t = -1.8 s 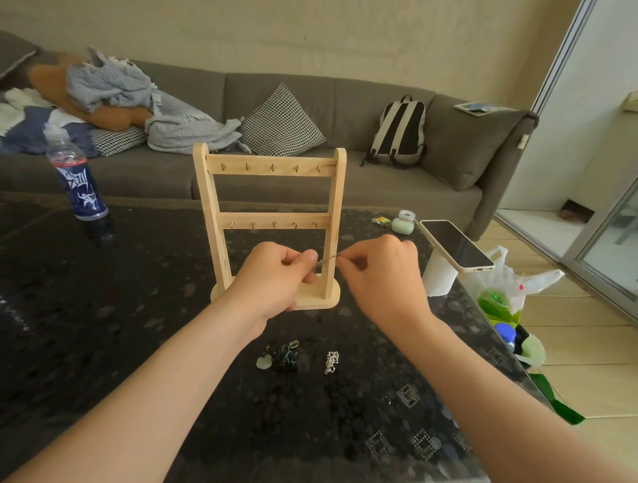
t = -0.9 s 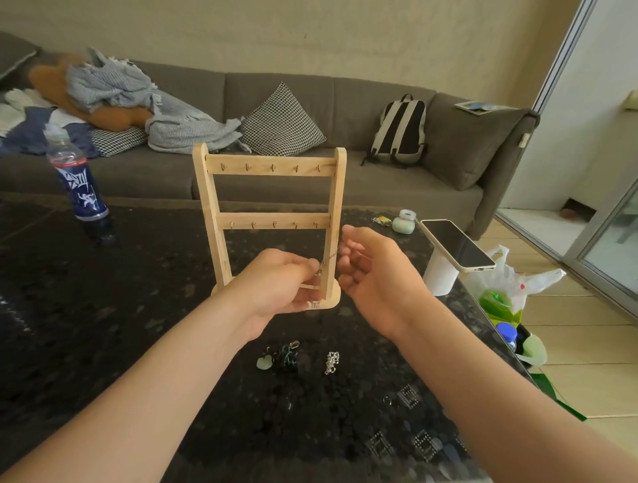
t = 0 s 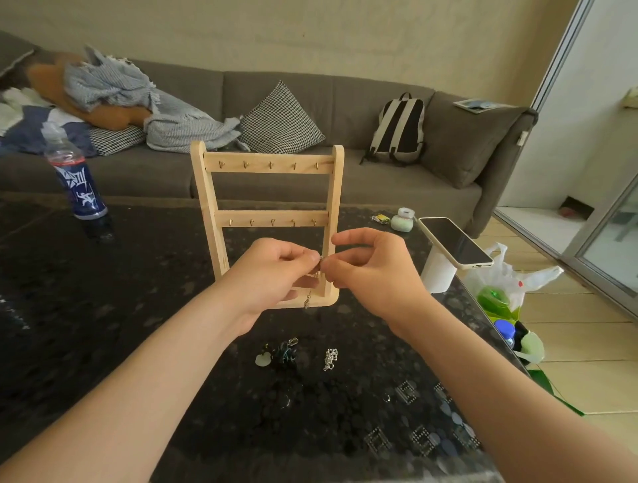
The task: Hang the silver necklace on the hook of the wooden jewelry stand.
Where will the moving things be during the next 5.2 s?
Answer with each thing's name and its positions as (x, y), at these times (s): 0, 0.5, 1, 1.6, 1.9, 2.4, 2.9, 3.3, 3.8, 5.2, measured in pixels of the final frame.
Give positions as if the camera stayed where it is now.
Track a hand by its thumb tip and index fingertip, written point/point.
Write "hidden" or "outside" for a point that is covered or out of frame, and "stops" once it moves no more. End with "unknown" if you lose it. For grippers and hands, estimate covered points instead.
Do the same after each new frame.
thin silver chain necklace: (317, 277) (320, 268) (330, 275) (313, 276) (310, 278) (308, 278) (306, 278) (304, 271) (306, 274) (320, 279)
left hand: (319, 255)/(324, 259) (308, 249)/(317, 252) (319, 258)/(328, 262) (309, 248)/(318, 250) (308, 255)/(316, 254) (310, 250)/(314, 248) (307, 249)/(312, 246) (297, 242)/(302, 237) (305, 249)/(313, 246) (320, 255)/(324, 271)
right hand: (323, 262)/(333, 242) (328, 272)/(344, 249) (339, 269)/(356, 251) (320, 262)/(321, 256) (319, 267)/(319, 259) (309, 304)/(305, 271) (305, 309)/(305, 269) (306, 293)/(317, 255) (324, 282)/(316, 252) (330, 263)/(320, 275)

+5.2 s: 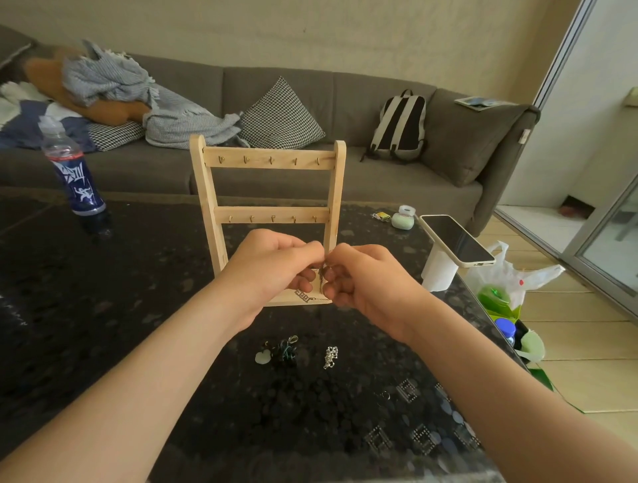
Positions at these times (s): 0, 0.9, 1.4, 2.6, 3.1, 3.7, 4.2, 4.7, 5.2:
thin silver chain necklace: (321, 276) (319, 276) (320, 275) (318, 262) (324, 272) (328, 275) (334, 263) (331, 266) (325, 275)
left hand: (322, 252)/(325, 268) (320, 255)/(325, 258) (320, 256)/(324, 257) (314, 245)/(327, 260) (322, 254)/(329, 265) (323, 254)/(319, 283) (325, 254)/(335, 268) (325, 250)/(334, 259) (320, 244)/(329, 275)
right hand: (331, 260)/(321, 272) (325, 257)/(320, 272) (331, 256)/(320, 271) (327, 249)/(316, 262) (331, 257)/(323, 266) (328, 254)/(323, 268) (345, 239)/(340, 237) (337, 250)/(334, 255) (335, 253)/(328, 264)

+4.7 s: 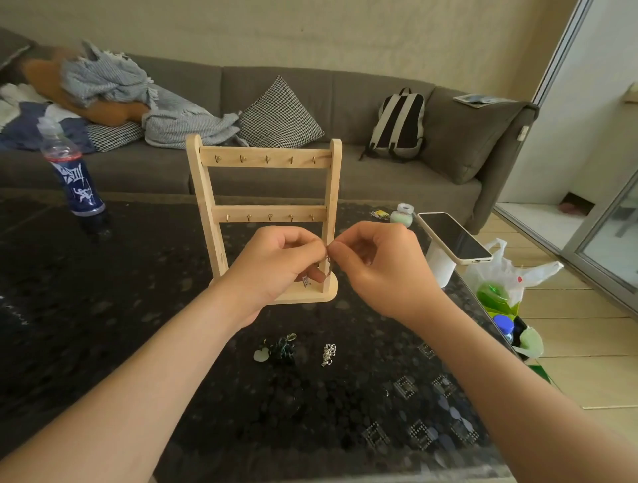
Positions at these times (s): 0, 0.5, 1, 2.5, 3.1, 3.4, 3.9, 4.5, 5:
left hand: (322, 248)/(331, 257) (317, 242)/(325, 273) (327, 250)/(335, 250) (308, 242)/(317, 238) (325, 247)/(334, 245) (322, 245)/(331, 245) (323, 256)/(329, 252) (314, 229)/(315, 229) (327, 243)/(327, 235)
right hand: (334, 248)/(331, 253) (331, 251)/(324, 262) (341, 243)/(335, 253) (332, 248)/(334, 272) (338, 243)/(328, 258) (334, 245)/(325, 257) (335, 254)/(325, 262) (341, 247)/(332, 259) (334, 244)/(328, 257)

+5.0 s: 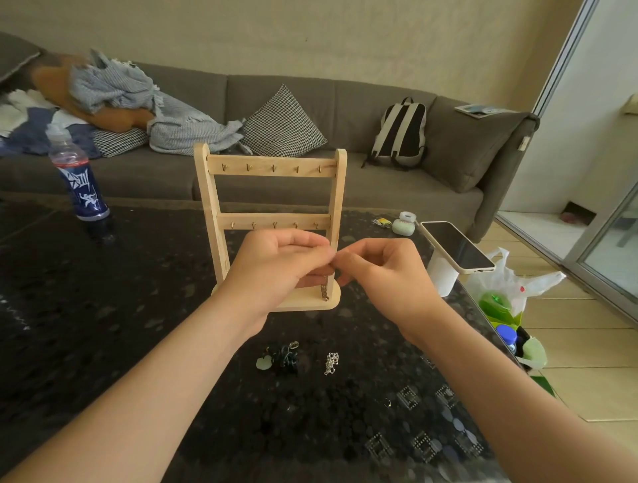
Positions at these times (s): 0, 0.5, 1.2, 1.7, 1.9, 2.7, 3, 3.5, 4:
thin silver chain necklace: (327, 282) (333, 270) (332, 263) (338, 265) (343, 263) (329, 254) (325, 260) stops
left hand: (332, 252)/(332, 244) (328, 268)/(331, 252) (319, 266)/(335, 264) (332, 256)/(341, 273) (343, 265)/(349, 271) (321, 243)/(332, 247) (324, 242)/(334, 243) (318, 257)/(329, 252) (320, 253)/(323, 253)
right hand: (339, 252)/(333, 266) (345, 253)/(336, 264) (341, 241)/(334, 247) (345, 236)/(332, 241) (351, 231)/(345, 245) (343, 257)/(333, 260) (336, 253)/(328, 254) (337, 252)/(330, 253) (339, 255)/(332, 261)

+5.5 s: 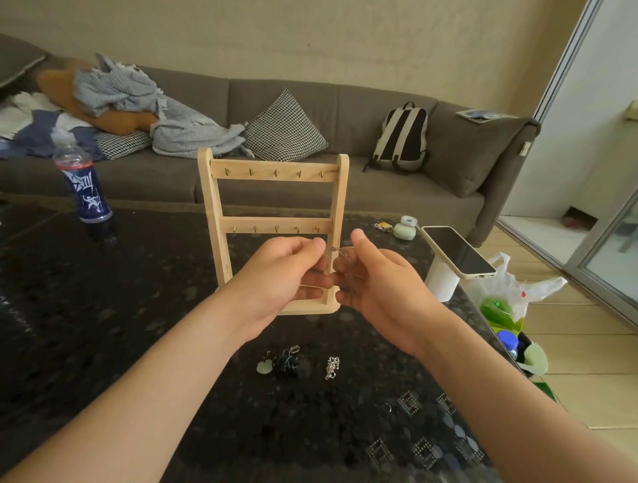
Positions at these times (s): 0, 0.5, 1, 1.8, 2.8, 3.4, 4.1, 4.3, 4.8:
thin silver chain necklace: (336, 256) (330, 256) (327, 260) (321, 261) (324, 260) (325, 263) (325, 261) (329, 264) (332, 265)
left hand: (319, 242)/(330, 264) (304, 236)/(315, 243) (310, 229)/(317, 226) (310, 239)/(321, 225) (318, 245)/(335, 229) (319, 256)/(321, 233) (305, 252)/(320, 252) (305, 268)/(328, 255) (300, 274)/(327, 255)
right hand: (351, 233)/(335, 266) (334, 257)/(321, 260) (335, 261)/(324, 257) (328, 268)/(323, 280) (331, 280)/(323, 270) (338, 257)/(332, 273) (337, 258)/(328, 270) (338, 255)/(325, 270) (331, 253)/(323, 271)

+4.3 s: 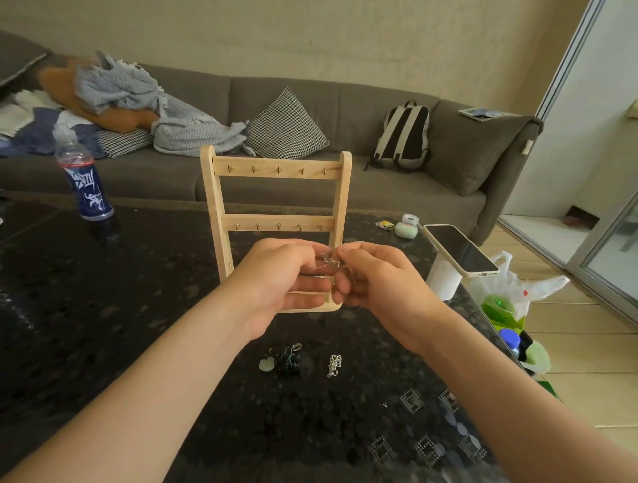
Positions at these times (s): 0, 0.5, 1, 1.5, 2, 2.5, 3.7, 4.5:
thin silver chain necklace: (332, 262) (335, 263) (339, 268) (346, 270) (344, 265) (350, 262) (341, 255) (332, 261)
left hand: (308, 266)/(331, 253) (302, 271)/(330, 252) (325, 255)/(337, 258) (344, 267)/(346, 266) (329, 267)/(333, 260) (309, 256)/(323, 257) (332, 254)/(340, 257) (330, 254)/(341, 260)
right hand: (341, 252)/(328, 267) (334, 250)/(326, 268) (340, 251)/(328, 267) (342, 253)/(334, 268) (351, 252)/(338, 250) (354, 264)/(338, 257) (365, 245)/(360, 246) (342, 253)/(332, 257)

